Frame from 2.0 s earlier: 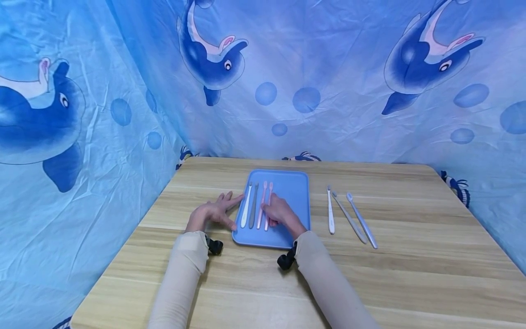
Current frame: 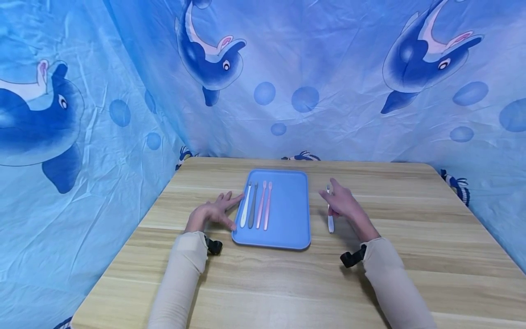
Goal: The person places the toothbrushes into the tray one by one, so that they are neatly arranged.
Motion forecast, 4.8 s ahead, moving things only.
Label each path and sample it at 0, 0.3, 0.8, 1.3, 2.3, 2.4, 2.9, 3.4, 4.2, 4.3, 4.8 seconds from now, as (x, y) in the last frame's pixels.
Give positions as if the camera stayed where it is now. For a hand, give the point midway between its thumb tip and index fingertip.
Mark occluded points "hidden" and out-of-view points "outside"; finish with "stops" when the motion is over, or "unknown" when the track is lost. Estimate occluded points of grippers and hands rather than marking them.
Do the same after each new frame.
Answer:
light blue toothbrush: (362, 221) (362, 221) (362, 221) (362, 221) (362, 221) (362, 220) (371, 219) (370, 218) (360, 207) (357, 205) (344, 199)
right hand: (323, 184) (335, 186) (350, 193) (361, 204) (362, 215) (362, 215) (362, 219) (362, 217) (352, 205) (349, 203) (336, 195)

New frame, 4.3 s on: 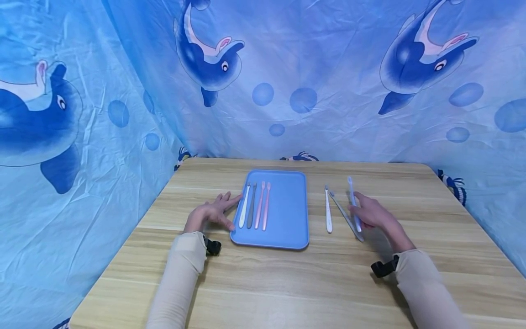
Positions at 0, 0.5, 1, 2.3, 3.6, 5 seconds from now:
light blue toothbrush: (354, 205) (341, 199) (325, 194) (294, 192) (273, 197) (272, 206)
right hand: (347, 203) (334, 195) (317, 192) (288, 187) (265, 192) (265, 203)

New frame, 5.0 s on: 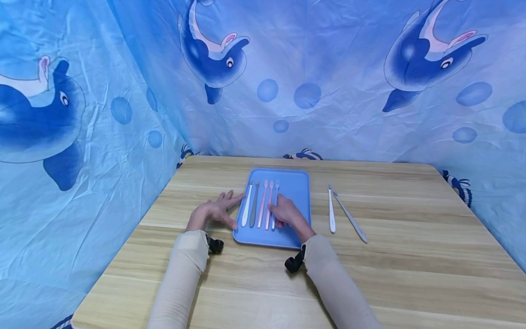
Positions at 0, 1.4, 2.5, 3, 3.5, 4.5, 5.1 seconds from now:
right hand: (268, 202) (277, 191) (306, 181) (322, 180) (330, 180) (344, 184) (352, 191)

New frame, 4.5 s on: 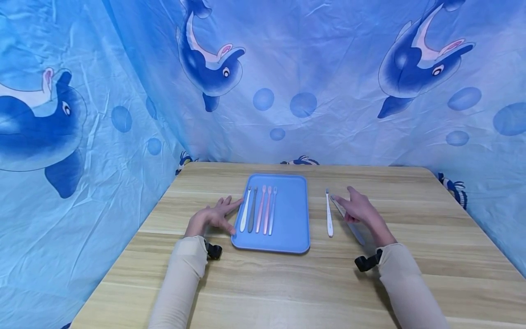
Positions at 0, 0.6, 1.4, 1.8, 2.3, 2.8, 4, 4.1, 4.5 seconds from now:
gray toothbrush: (349, 221) (349, 221) (349, 221) (349, 221) (354, 219) (350, 219) (350, 212) (350, 211) (347, 207)
right hand: (339, 191) (347, 197) (348, 212) (347, 215) (344, 215) (342, 212) (343, 204) (343, 202) (342, 199)

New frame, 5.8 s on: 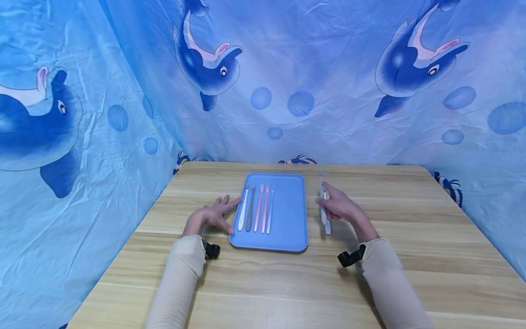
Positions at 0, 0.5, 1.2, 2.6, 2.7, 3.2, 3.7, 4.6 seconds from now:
gray toothbrush: (322, 198) (312, 198) (296, 199) (278, 204) (278, 205) (277, 209) stops
right hand: (316, 191) (305, 189) (289, 189) (271, 196) (271, 197) (271, 201) stops

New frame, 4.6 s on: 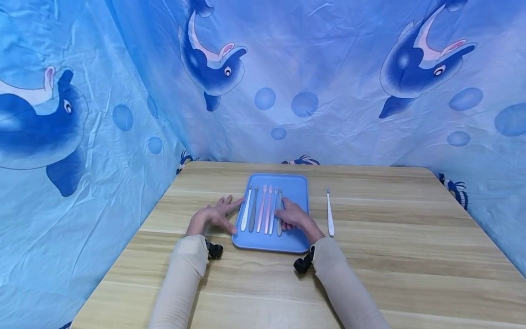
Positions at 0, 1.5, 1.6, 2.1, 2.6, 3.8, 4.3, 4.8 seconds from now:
right hand: (275, 205) (291, 194) (294, 194) (307, 194) (315, 196) (326, 212) (326, 216) (322, 214)

